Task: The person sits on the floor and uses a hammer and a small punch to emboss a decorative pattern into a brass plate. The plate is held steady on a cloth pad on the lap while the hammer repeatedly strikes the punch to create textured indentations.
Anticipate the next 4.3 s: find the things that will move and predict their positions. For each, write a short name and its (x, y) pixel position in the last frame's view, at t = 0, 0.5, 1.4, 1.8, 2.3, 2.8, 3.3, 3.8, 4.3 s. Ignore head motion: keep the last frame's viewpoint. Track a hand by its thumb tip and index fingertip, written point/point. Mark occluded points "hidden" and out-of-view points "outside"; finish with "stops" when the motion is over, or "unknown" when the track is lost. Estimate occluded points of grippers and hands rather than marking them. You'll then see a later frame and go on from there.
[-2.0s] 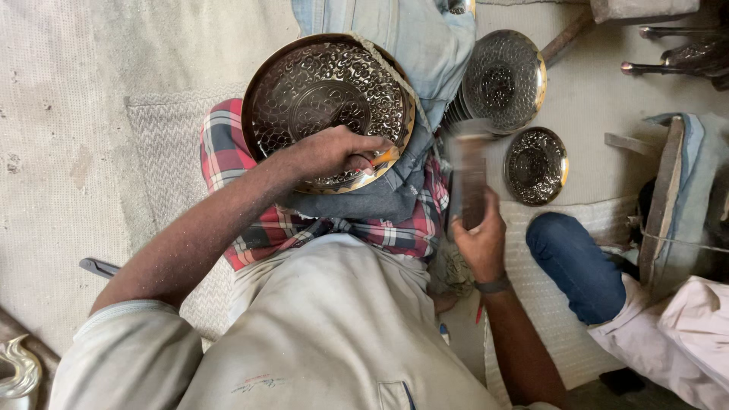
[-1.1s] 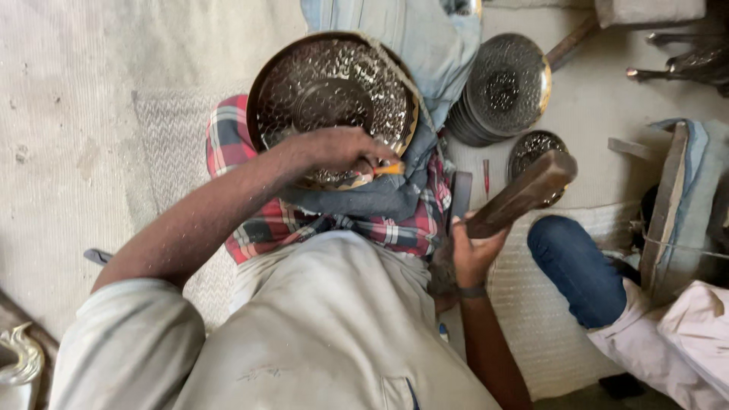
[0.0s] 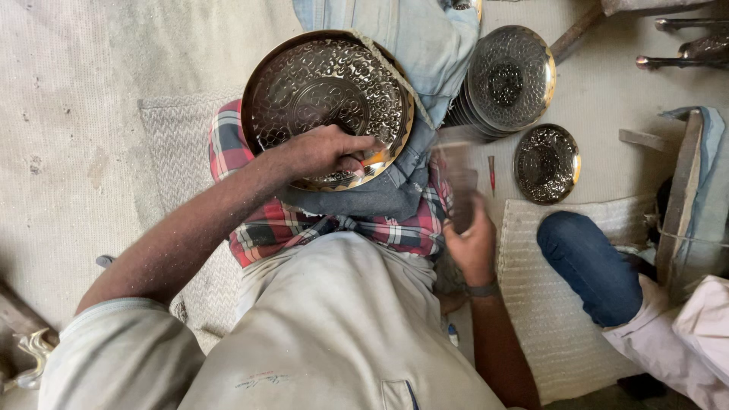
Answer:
wooden bar mallet: (461, 199) (460, 200) (446, 196) (435, 202) (421, 155) (406, 118) (442, 127) (402, 115) (393, 113)
orange-handled punch: (369, 159) (372, 159) (368, 164) (366, 158) (315, 133) (321, 131) stops
left hand: (366, 171)/(385, 148) (364, 172)/(385, 148) (361, 168)/(387, 154) (359, 167)/(385, 149) (331, 143)/(312, 124) (334, 145)/(319, 125) (331, 146)/(317, 119) (332, 148)/(317, 121) (337, 149)/(319, 124)
right hand: (444, 221)/(465, 194) (448, 227)/(468, 192) (446, 224)/(463, 192) (433, 231)/(452, 200) (433, 185)/(437, 139) (442, 131)/(412, 88) (448, 122)/(422, 95) (436, 122)/(411, 97) (421, 128)/(406, 78)

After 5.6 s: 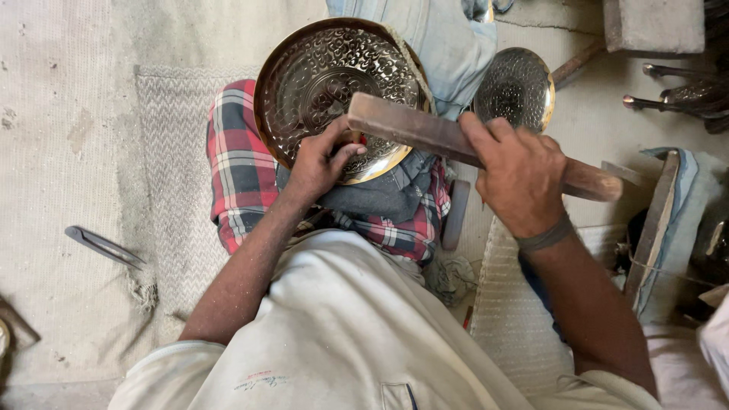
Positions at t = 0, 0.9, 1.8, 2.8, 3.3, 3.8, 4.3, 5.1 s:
wooden bar mallet: (473, 145) (458, 139) (452, 156) (466, 149) (464, 144) (459, 136) (455, 165) (458, 162)
left hand: (359, 148)/(354, 115) (355, 140)/(349, 111) (361, 148)/(361, 112) (359, 148)/(364, 115) (360, 150)/(359, 119) (360, 153)/(360, 120) (363, 154)/(368, 119) (362, 148)/(368, 117)
right hand: (479, 152)/(466, 115) (479, 168)/(474, 119) (463, 180)/(462, 128) (472, 190)/(475, 138) (467, 185)/(480, 131) (467, 174)/(473, 124) (465, 183)/(475, 133) (470, 188)/(481, 140)

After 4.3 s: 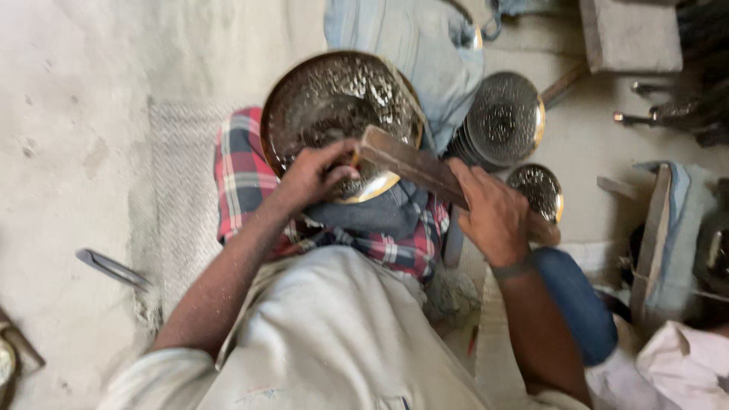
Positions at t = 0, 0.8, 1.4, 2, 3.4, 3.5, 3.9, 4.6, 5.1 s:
wooden bar mallet: (444, 182) (447, 179) (434, 227) (439, 228) (446, 223) (460, 221) (475, 227) (440, 224) (448, 229)
orange-handled punch: (354, 157) (356, 156) (377, 179) (376, 184) stops
left hand: (355, 176)/(358, 143) (353, 170)/(358, 140) (367, 186)/(392, 172) (368, 191)/(395, 179) (373, 191)/(398, 176) (374, 190)/(399, 177) (374, 191)/(399, 177) (373, 190)/(398, 181) (372, 192)/(398, 184)
right hand: (455, 199)/(460, 151) (461, 204)/(467, 157) (429, 256)/(452, 224) (431, 250)/(449, 229) (435, 249)/(459, 220) (441, 244)/(467, 222) (438, 246)/(462, 222) stops

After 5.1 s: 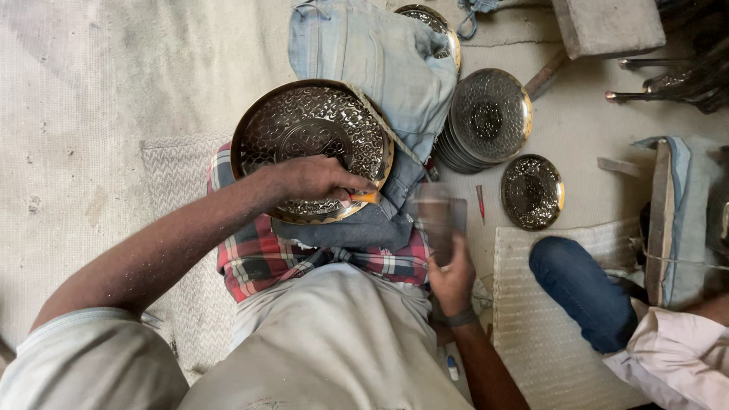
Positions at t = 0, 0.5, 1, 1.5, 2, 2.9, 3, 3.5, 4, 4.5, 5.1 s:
wooden bar mallet: (439, 233) (410, 187) (402, 109) (430, 154) (412, 168) (417, 152) (419, 174) (421, 182) stops
orange-handled punch: (361, 197) (301, 65) (218, 96) (284, 158) (331, 173) (329, 170) (333, 172) (333, 172) (334, 174) (339, 174) (340, 171)
large embossed brass plate: (312, 151) (312, 151) (336, 145) (339, 146) stops
left hand: (353, 205)/(379, 194) (305, 90)/(300, 75) (242, 102)/(198, 84) (298, 173)/(272, 142) (335, 192)/(327, 161) (335, 191)/(330, 159) (336, 191)/(331, 160) (336, 191)/(332, 159) (334, 188)/(331, 159) (336, 189)/(338, 159) (336, 189)/(339, 158)
right hand: (432, 254)/(454, 229) (392, 212)/(419, 181) (405, 139)/(415, 103) (404, 187)/(435, 139) (426, 194)/(427, 151) (430, 195)/(425, 150) (431, 194)/(428, 150) (440, 201)/(427, 158) (432, 195)/(432, 154) (432, 200)/(437, 157) (431, 204)/(433, 160)

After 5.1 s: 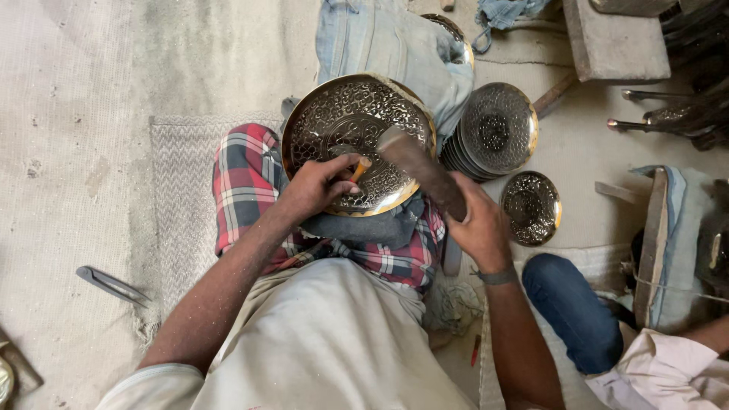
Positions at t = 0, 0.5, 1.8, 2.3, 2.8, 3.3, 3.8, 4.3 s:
wooden bar mallet: (439, 187) (441, 197) (471, 237) (439, 230) (461, 232) (456, 224) (472, 223) (448, 224)
orange-handled punch: (359, 170) (357, 171) (387, 181) (387, 184) (387, 185) (387, 180) (382, 182) (379, 182)
left hand: (353, 187)/(360, 157) (354, 186)/(362, 154) (378, 194)/(402, 173) (379, 195)/(404, 176) (380, 193)/(404, 180) (379, 194)/(405, 174) (372, 197)/(391, 173) (371, 195)/(392, 175)
right hand: (444, 211)/(453, 169) (444, 216)/(455, 172) (438, 253)/(481, 226) (439, 258)/(469, 221) (437, 258)/(466, 220) (436, 253)/(468, 214) (438, 241)/(484, 212) (432, 255)/(457, 213)

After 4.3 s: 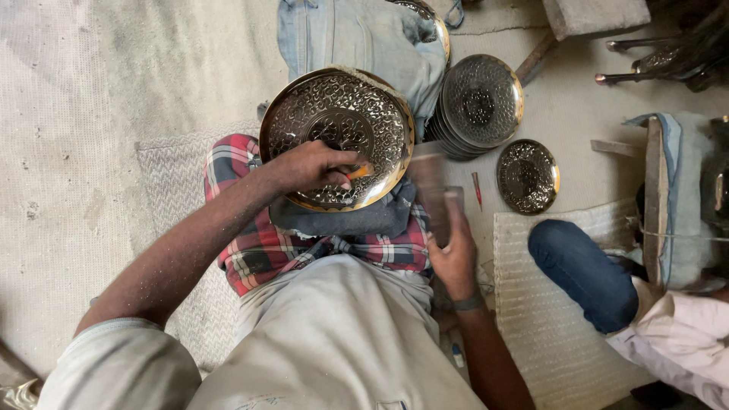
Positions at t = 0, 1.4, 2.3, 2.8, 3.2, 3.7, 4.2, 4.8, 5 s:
wooden bar mallet: (436, 205) (427, 197) (421, 200) (413, 211) (419, 205) (445, 198) (425, 207) (431, 207) (430, 214)
orange-handled punch: (358, 172) (353, 171) (353, 174) (350, 177) (349, 167) (353, 179) (351, 181) stops
left hand: (351, 186)/(370, 163) (346, 188)/(359, 158) (344, 190)/(360, 164) (344, 191)/(361, 166) (344, 184)/(358, 157) (344, 189)/(361, 168) (340, 194)/(358, 170) stops

